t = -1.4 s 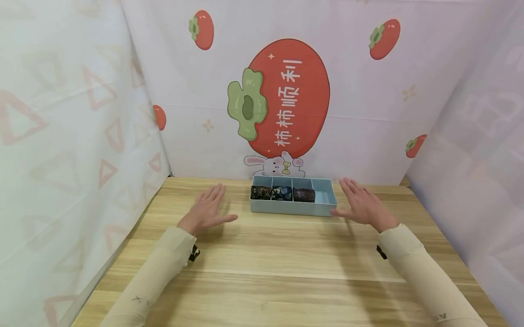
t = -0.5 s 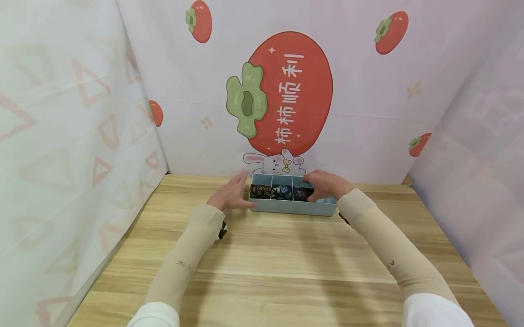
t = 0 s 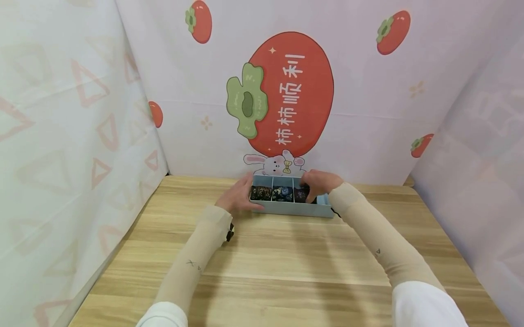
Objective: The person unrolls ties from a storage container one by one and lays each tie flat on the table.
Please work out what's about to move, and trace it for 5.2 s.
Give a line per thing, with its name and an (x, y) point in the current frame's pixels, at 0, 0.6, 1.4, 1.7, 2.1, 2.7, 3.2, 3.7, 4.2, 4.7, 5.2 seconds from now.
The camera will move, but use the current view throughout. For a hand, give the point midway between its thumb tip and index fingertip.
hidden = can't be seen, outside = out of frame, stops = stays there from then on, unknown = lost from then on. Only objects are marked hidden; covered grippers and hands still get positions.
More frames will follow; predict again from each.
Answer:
dark maroon tie with blue floral pattern: (303, 194) (302, 194) (300, 195) (300, 194) (302, 193) (308, 186) (308, 192) (291, 220) (277, 239) (273, 249) (273, 252)
right hand: (304, 199) (301, 201) (301, 199) (301, 198) (299, 196) (304, 184) (304, 191) (289, 220) (272, 238) (269, 249) (271, 250)

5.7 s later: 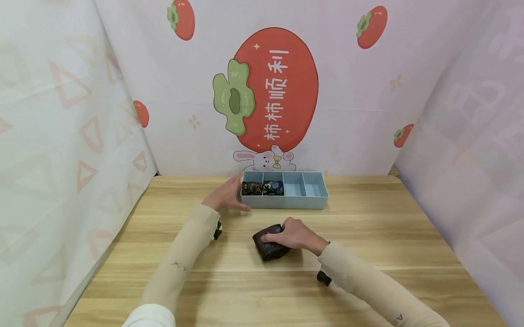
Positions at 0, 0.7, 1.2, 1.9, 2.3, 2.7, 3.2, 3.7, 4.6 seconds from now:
dark maroon tie with blue floral pattern: (271, 243) (273, 241) (272, 243) (274, 245) (279, 242) (284, 239) (288, 238) (293, 236) (286, 237)
left hand: (246, 191) (231, 226) (252, 245) (260, 246) (261, 246) (261, 246) (274, 242) (277, 245) (263, 245)
right hand: (273, 241) (284, 232) (264, 235) (264, 239) (275, 233) (288, 231) (294, 230) (304, 227) (310, 227)

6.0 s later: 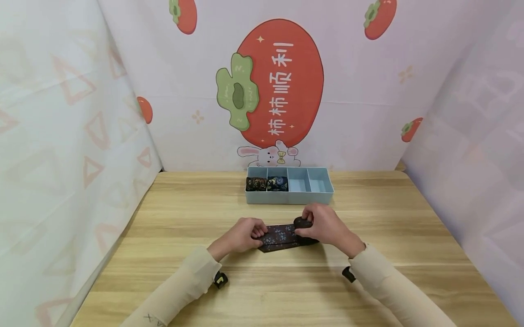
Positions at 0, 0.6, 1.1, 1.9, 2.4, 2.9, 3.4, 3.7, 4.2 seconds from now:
left hand: (264, 241) (260, 240) (252, 237) stops
right hand: (301, 229) (313, 226) (318, 226) (317, 219) (305, 229) (308, 230) (317, 227) (323, 228) (336, 225)

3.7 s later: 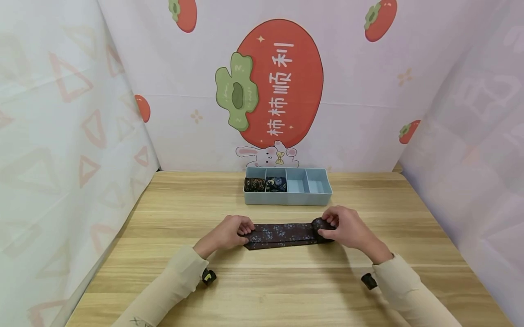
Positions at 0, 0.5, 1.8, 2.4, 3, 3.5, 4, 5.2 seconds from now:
left hand: (250, 237) (250, 237) (242, 236) (235, 236) (232, 236) (231, 236) (231, 236) (217, 234)
right hand: (322, 228) (334, 226) (324, 220) (323, 222) (332, 222) (345, 221) (334, 216) (340, 222)

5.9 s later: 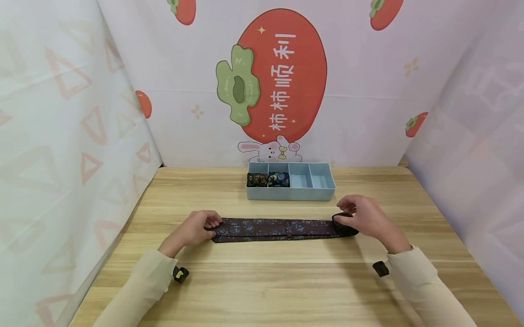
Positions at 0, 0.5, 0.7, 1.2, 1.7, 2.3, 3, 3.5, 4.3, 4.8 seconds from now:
left hand: (218, 231) (215, 231) (215, 230) (212, 231) (207, 231) (206, 231) (205, 232) (205, 232) (201, 231) (196, 230)
right hand: (338, 215) (333, 219) (336, 220) (344, 222) (351, 222) (342, 219) (350, 222) (364, 223) (349, 219) (352, 222)

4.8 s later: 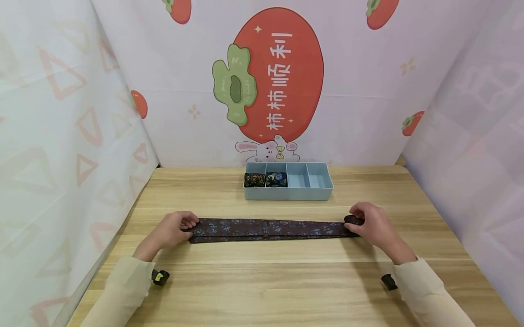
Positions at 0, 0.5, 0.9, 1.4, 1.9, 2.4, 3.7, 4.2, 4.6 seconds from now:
left hand: (194, 231) (193, 230) (193, 231) (193, 231) (193, 231) (193, 231) (181, 231) stops
right hand: (350, 221) (366, 224) (362, 218) (359, 226) (376, 226) (382, 222) (388, 225) (382, 222) (397, 220)

